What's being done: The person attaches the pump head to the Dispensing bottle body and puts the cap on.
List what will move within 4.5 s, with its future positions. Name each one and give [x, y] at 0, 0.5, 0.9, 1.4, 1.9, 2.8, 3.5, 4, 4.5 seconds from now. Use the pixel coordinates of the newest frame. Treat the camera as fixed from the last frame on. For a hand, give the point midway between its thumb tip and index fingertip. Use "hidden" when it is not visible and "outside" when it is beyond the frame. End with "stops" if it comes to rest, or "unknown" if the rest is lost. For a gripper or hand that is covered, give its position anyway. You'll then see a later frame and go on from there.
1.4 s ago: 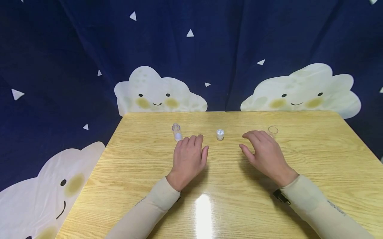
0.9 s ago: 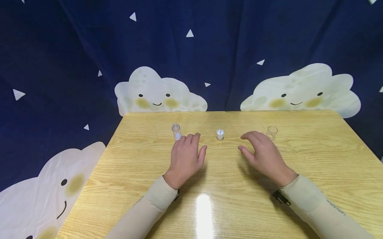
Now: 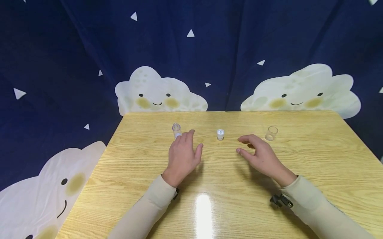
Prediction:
left hand: [199, 138] [191, 137] [181, 135] [171, 132] [173, 132] [180, 134] stops
right hand: [240, 144] [242, 144] [243, 145] [243, 146] [243, 147] [239, 149] stops

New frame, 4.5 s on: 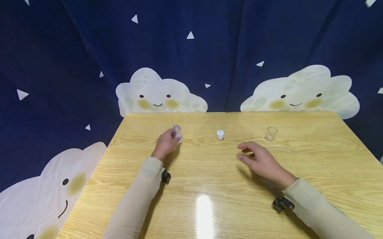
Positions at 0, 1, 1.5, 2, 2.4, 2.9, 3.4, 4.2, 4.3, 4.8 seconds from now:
clear dispensing bottle body: [178, 133] [185, 131] [192, 134] [193, 134] [196, 135] [200, 139] [203, 141] stops
left hand: [180, 135] [187, 132] [194, 136] [195, 135] [198, 136] [202, 140] [205, 143] stops
right hand: [240, 152] [239, 149] [240, 149] [241, 148] [240, 144] [241, 142] [241, 141] [237, 134] [235, 133] [229, 131]

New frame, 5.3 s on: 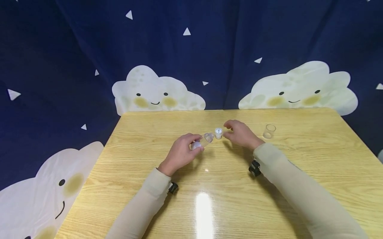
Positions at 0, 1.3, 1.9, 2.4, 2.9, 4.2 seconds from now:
white pump head: [218, 133] [218, 133] [219, 133] [223, 134] [226, 134] [231, 138]
right hand: [226, 129] [219, 132] [220, 133] [223, 133] [227, 134] [232, 139]

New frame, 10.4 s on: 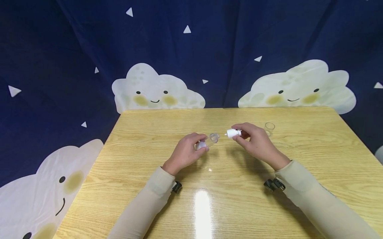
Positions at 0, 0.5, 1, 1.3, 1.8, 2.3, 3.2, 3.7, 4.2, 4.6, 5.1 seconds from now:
white pump head: [233, 133] [233, 134] [232, 134] [231, 134] [229, 135] [227, 139] stops
right hand: [234, 133] [235, 133] [235, 134] [234, 134] [232, 136] [230, 138] [229, 139] [232, 134] [231, 138] [231, 140] [229, 141]

